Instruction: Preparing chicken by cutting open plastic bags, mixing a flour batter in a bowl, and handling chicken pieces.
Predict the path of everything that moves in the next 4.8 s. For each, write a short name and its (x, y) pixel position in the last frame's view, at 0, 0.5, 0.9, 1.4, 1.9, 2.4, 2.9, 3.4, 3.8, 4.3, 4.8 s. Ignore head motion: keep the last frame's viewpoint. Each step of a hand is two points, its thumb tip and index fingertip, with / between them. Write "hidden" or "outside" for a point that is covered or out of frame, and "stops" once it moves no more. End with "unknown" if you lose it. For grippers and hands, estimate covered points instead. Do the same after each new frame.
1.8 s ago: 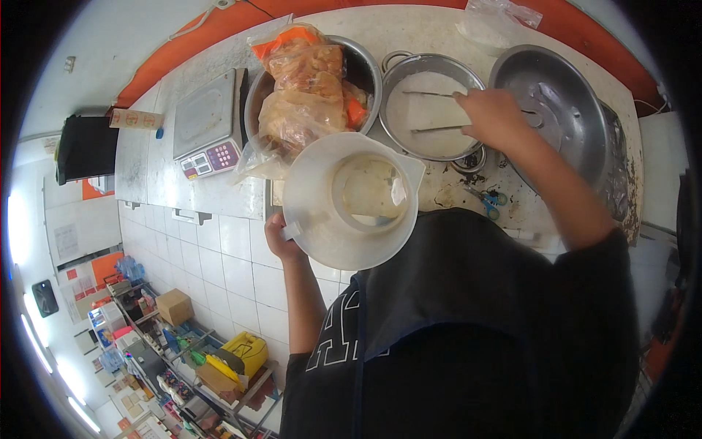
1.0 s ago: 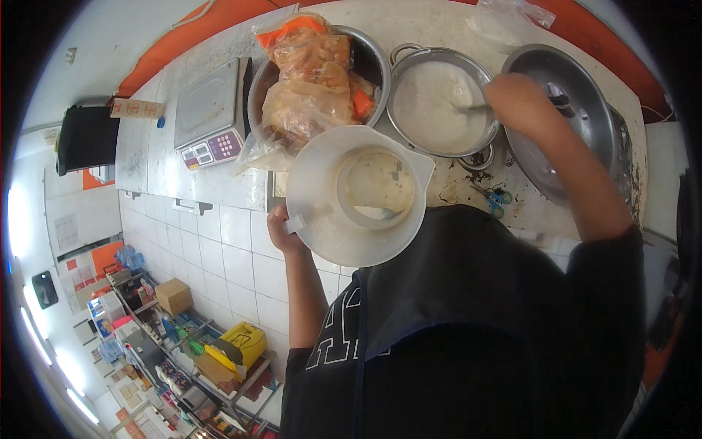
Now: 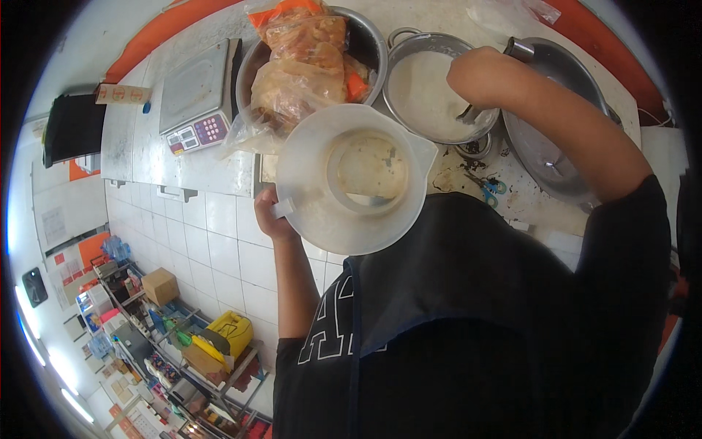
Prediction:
metal kitchen tongs: (491, 83) (452, 82) (511, 71) (474, 98) (499, 102) (494, 52) (471, 64) (491, 85) (505, 95) (478, 95) (484, 88)
left hand: (265, 198)/(281, 189) (268, 196)/(280, 188) (266, 197)/(281, 188) (261, 200)/(279, 192) (262, 201)/(276, 193) (256, 197)/(278, 184) (272, 190)/(279, 203) (282, 193)/(276, 194) (278, 193)/(275, 196) (270, 192)/(277, 194) (265, 197)/(281, 187)
right hand: (487, 95)/(484, 91) (456, 89)/(454, 84) (501, 75)/(501, 72) (474, 107)/(472, 106) (492, 105)/(488, 106) (487, 70)/(484, 65) (471, 78)/(465, 75) (488, 90)/(480, 84) (492, 97)/(488, 92) (468, 101)/(468, 100) (475, 99)/(475, 98)

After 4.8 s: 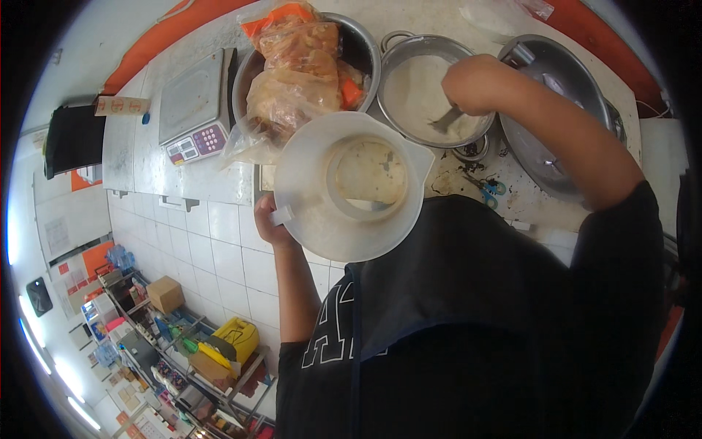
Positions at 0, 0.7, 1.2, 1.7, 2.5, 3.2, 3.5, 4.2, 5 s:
metal kitchen tongs: (480, 89) (466, 93) (512, 92) (466, 69) (476, 73) (483, 107) (505, 102) (472, 103) (482, 105)
left hand: (266, 205)/(282, 194) (272, 197)/(280, 208) (290, 195)/(279, 200) (277, 198)/(282, 191) (273, 197)/(282, 191) (273, 203)/(282, 195) (291, 196)/(281, 199) (288, 195)/(280, 197) (278, 201)/(278, 194)
right hand: (472, 100)/(471, 100) (459, 98)/(457, 99) (493, 96)/(492, 94) (454, 74)/(452, 73) (465, 76)/(461, 74) (486, 116)/(486, 109) (511, 109)/(509, 94) (481, 107)/(473, 103) (513, 121)/(495, 110)

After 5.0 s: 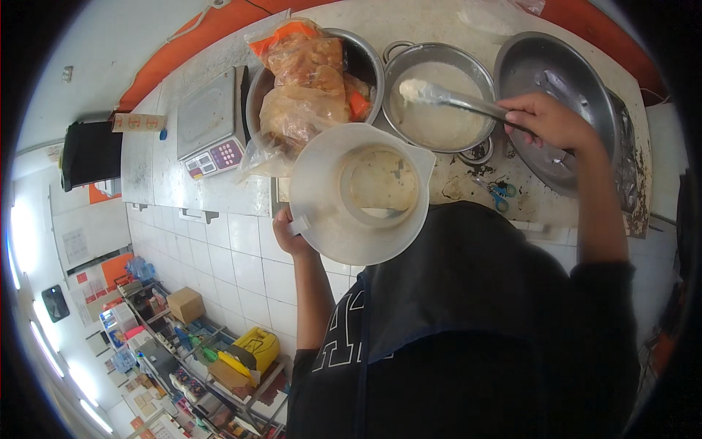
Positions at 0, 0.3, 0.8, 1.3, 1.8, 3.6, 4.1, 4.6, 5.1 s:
translucent plastic measuring jug: (361, 193) (358, 193) (360, 192) (356, 192) (350, 197) (342, 214) (342, 211) (346, 214) (350, 208)
metal kitchen tongs: (483, 108) (489, 74) (499, 116) (483, 137) (511, 112) (464, 146) (476, 156) (469, 151) (493, 96)
left hand: (294, 211)/(294, 204) (298, 208)/(297, 211) (291, 209)/(297, 214) (279, 215)/(296, 203) (274, 215)/(294, 203) (275, 227)/(301, 213) (272, 223)/(299, 209) stops
right hand: (514, 120)/(496, 112) (543, 107)/(522, 82) (505, 116)/(499, 115) (490, 138)/(489, 144) (515, 115)/(515, 113) (450, 134)/(451, 147) (457, 152)/(461, 154) (481, 158)/(467, 152) (496, 103)/(486, 96)

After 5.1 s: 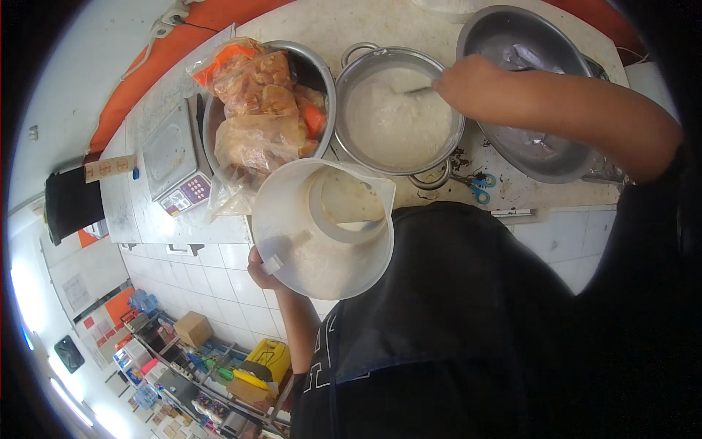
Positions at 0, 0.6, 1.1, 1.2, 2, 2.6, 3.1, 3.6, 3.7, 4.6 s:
translucent plastic measuring jug: (325, 227) (317, 229) (319, 231) (319, 230) (332, 226) (331, 224) (333, 223) (334, 217) stops
metal kitchen tongs: (458, 85) (426, 184) (440, 93) (447, 89) (466, 106) (441, 106) (480, 85) (424, 101) (437, 79) (415, 66)
right hand: (462, 92)/(450, 85) (403, 187)/(409, 192) (431, 104)/(424, 97) (443, 104)/(434, 89) (457, 117)/(446, 108) (443, 120)/(425, 118) (479, 108)/(477, 104) (428, 111)/(416, 109) (428, 92)/(411, 85) (419, 81)/(405, 82)

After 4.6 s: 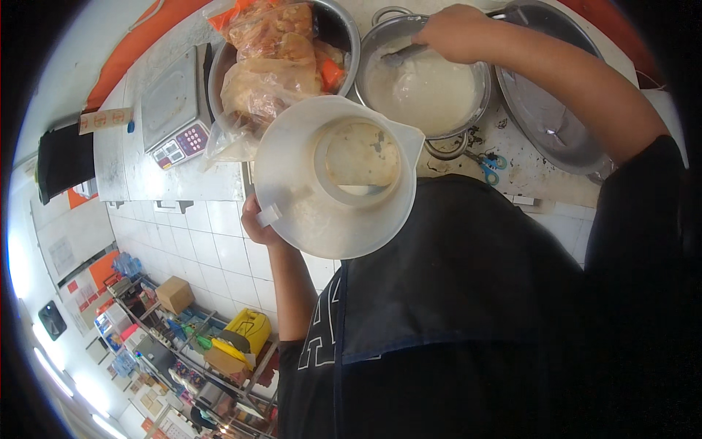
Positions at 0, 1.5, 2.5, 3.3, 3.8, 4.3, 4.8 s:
translucent plastic measuring jug: (337, 176) (329, 180) (336, 174) (264, 160) outside outside outside
metal kitchen tongs: (442, 37) (480, 48) (474, 103) (479, 97) (476, 100) (453, 115) (490, 145)
left hand: (255, 202)/(265, 188) (245, 207)/(270, 186) (252, 210)/(274, 199) (164, 254)/(173, 226) (74, 103)/(88, 127) outside outside
right hand: (445, 51)/(429, 51) (465, 60)/(463, 60) (461, 110)/(461, 109) (465, 97)/(462, 95) (462, 106)/(459, 101) (465, 126)/(459, 120) (477, 140)/(477, 126)

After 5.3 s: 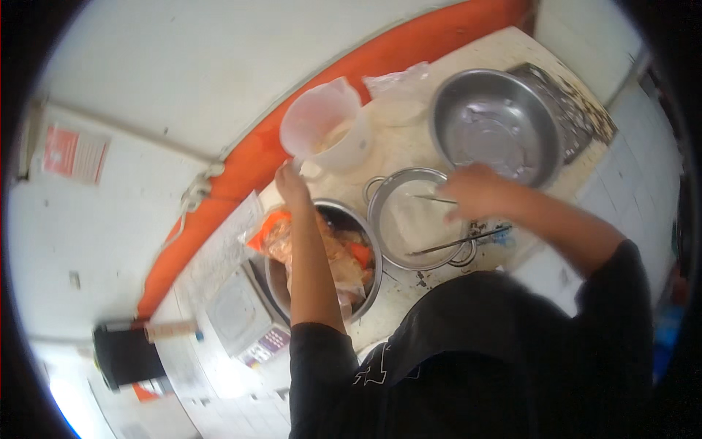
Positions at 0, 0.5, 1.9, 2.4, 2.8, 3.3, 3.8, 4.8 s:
clear plastic bag of flour: (398, 97) (393, 95) (354, 231) (360, 229) (357, 224) (325, 230) (342, 196) (403, 138)
left hand: (290, 159)/(293, 158) (378, 282)/(367, 275) (349, 254)/(317, 245) (355, 255)/(314, 243) (350, 248)/(310, 238) (310, 268)/(295, 259) (353, 236)/(370, 212) unknown
right hand: (456, 214)/(452, 190) (403, 76)/(403, 69) (428, 192)/(436, 184) (435, 198)/(443, 190) (434, 195)/(436, 186) (410, 160)/(393, 133) (395, 236)/(379, 181) (432, 159)/(428, 140)

